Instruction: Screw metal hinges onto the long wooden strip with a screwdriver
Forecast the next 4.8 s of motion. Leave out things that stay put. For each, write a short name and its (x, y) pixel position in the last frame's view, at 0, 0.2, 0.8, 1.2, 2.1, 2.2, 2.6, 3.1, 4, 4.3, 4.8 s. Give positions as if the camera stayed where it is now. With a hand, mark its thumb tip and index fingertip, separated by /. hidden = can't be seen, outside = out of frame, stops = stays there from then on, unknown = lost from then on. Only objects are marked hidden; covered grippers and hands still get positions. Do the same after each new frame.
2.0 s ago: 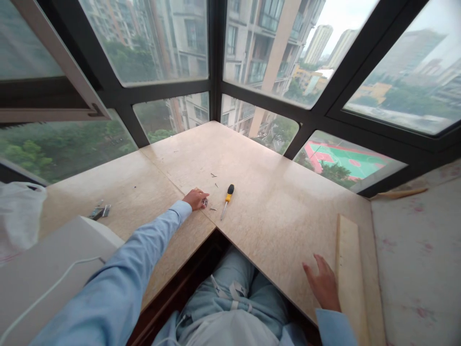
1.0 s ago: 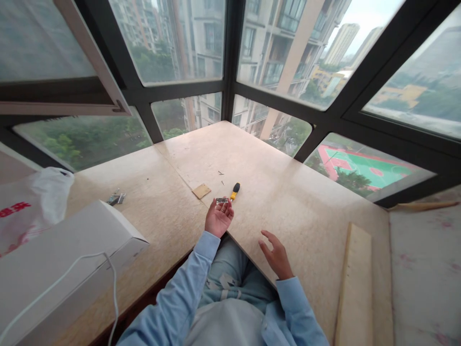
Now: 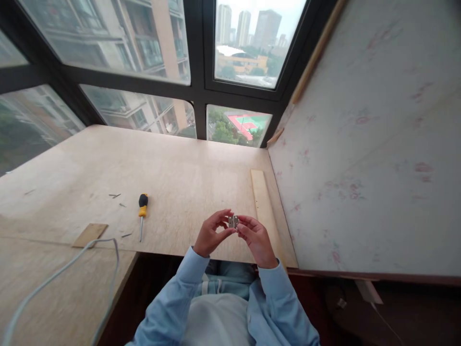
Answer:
left hand: (235, 230)/(231, 211) (239, 231)/(236, 213) (236, 231)/(238, 219) (240, 232)/(241, 216) (226, 226)/(227, 220) (227, 225)/(228, 219) (232, 220)/(234, 216) (231, 218)/(233, 215) (230, 223)/(232, 217) (229, 226)/(231, 221) (225, 223)/(227, 219)
right hand: (238, 225)/(238, 218) (241, 227)/(241, 221) (237, 227)/(240, 224) (239, 224)/(240, 222) (227, 222)/(224, 220) (227, 220)/(224, 220) (232, 215)/(228, 216) (231, 216)/(226, 217) (230, 220)/(227, 218) (228, 222)/(224, 224) (230, 218)/(227, 223)

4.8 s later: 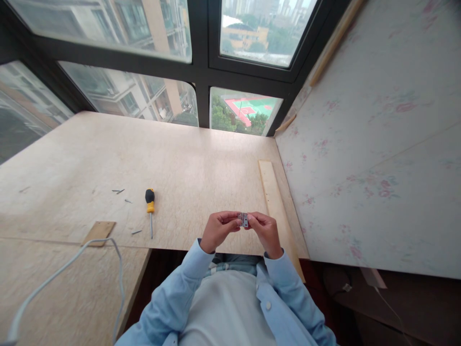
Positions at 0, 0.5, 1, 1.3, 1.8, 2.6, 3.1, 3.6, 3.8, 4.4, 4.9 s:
small metal hinge: (244, 220) (242, 220) (241, 222) (242, 224) (247, 226) (227, 229) (219, 228) (239, 217) (250, 208) (261, 200) (260, 198)
long wooden strip: (275, 207) (275, 207) (275, 207) (275, 207) (275, 207) (275, 207) (275, 207) (274, 215) (271, 216) stops
left hand: (243, 221)/(243, 216) (240, 216)/(244, 214) (240, 215)/(245, 215) (242, 221)/(244, 215) (250, 222)/(245, 223) (233, 230)/(227, 228) (223, 229)/(218, 227) (246, 217)/(239, 215) (256, 207)/(250, 206) (266, 199)/(260, 197) (263, 199)/(259, 197)
right hand: (247, 215)/(243, 220) (246, 215)/(242, 220) (244, 218)/(242, 217) (244, 219)/(242, 219) (254, 221)/(250, 225) (273, 215)/(273, 227) (270, 212)/(277, 206) (266, 218)/(279, 214) (264, 219)/(278, 215) (270, 219)/(277, 214) (268, 209)/(279, 198)

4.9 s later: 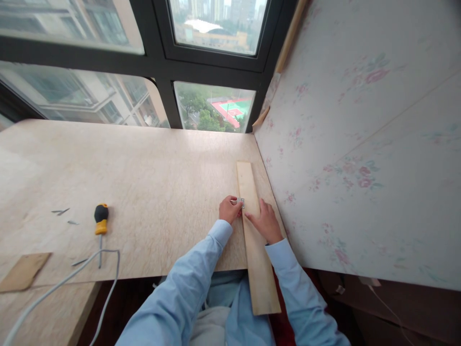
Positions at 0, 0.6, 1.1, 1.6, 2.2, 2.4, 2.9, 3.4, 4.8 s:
left hand: (243, 203)/(239, 200) (240, 202)/(240, 204) (239, 202)/(239, 203) (241, 204)/(242, 209) (242, 204)/(242, 208) (242, 204)/(242, 206) (244, 204)/(243, 204) (241, 207)/(243, 205) (239, 210)/(239, 210)
right hand: (248, 213)/(259, 199) (239, 219)/(244, 201) (242, 216)/(243, 202) (242, 215)/(243, 201) (242, 215)/(244, 202) (242, 215)/(244, 202) (240, 215)/(242, 203) (239, 220)/(240, 205) (236, 223)/(237, 208)

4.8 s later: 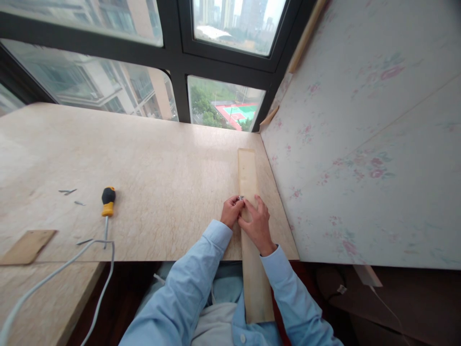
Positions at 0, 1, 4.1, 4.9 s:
small metal screw: (79, 203) (79, 203) (215, 183) (244, 197)
left hand: (245, 201)/(245, 202) (245, 203)/(246, 204) (245, 199)/(244, 201) (243, 198)/(239, 191)
right hand: (241, 214)/(243, 199) (244, 216)/(252, 198) (209, 183)/(212, 181) (245, 195)/(245, 194)

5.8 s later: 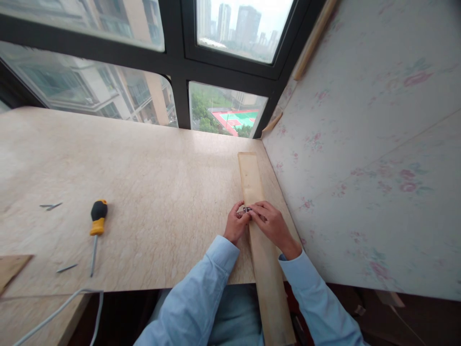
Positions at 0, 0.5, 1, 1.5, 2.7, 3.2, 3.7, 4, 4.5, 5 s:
yellow and black screwdriver: (97, 227) (97, 227) (97, 227) (97, 227) (95, 231) (93, 214) (225, 182) (287, 195) (282, 201) (279, 201)
right hand: (253, 211)/(245, 208) (249, 210)/(246, 211) (252, 210)/(245, 209) (249, 209)/(248, 212) (80, 235)/(104, 222) (90, 216)/(97, 216) (221, 184)/(218, 171) (281, 198)/(293, 175) (279, 205)/(284, 192) (277, 205)/(280, 195)

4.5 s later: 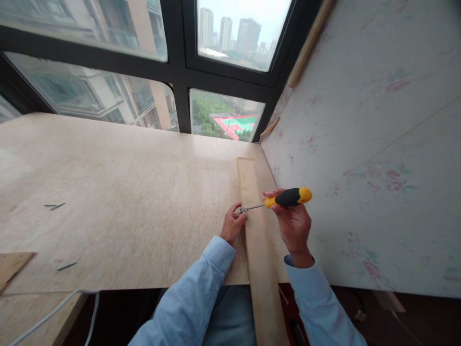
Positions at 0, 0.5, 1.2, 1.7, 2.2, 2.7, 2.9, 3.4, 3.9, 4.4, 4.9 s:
yellow and black screwdriver: (275, 201) (273, 201) (275, 198) (273, 200) (269, 206) (268, 205) (270, 202) (269, 203) stops
left hand: (249, 215)/(245, 204) (249, 215)/(245, 204) (249, 216)/(246, 205) (249, 216)/(249, 209) stops
right hand: (273, 205)/(277, 192) (271, 205)/(274, 195) (267, 200)/(283, 195) (263, 200)/(277, 191) (266, 209)/(277, 185) (262, 209)/(275, 184) (260, 204)/(282, 181) (259, 205)/(280, 181) stops

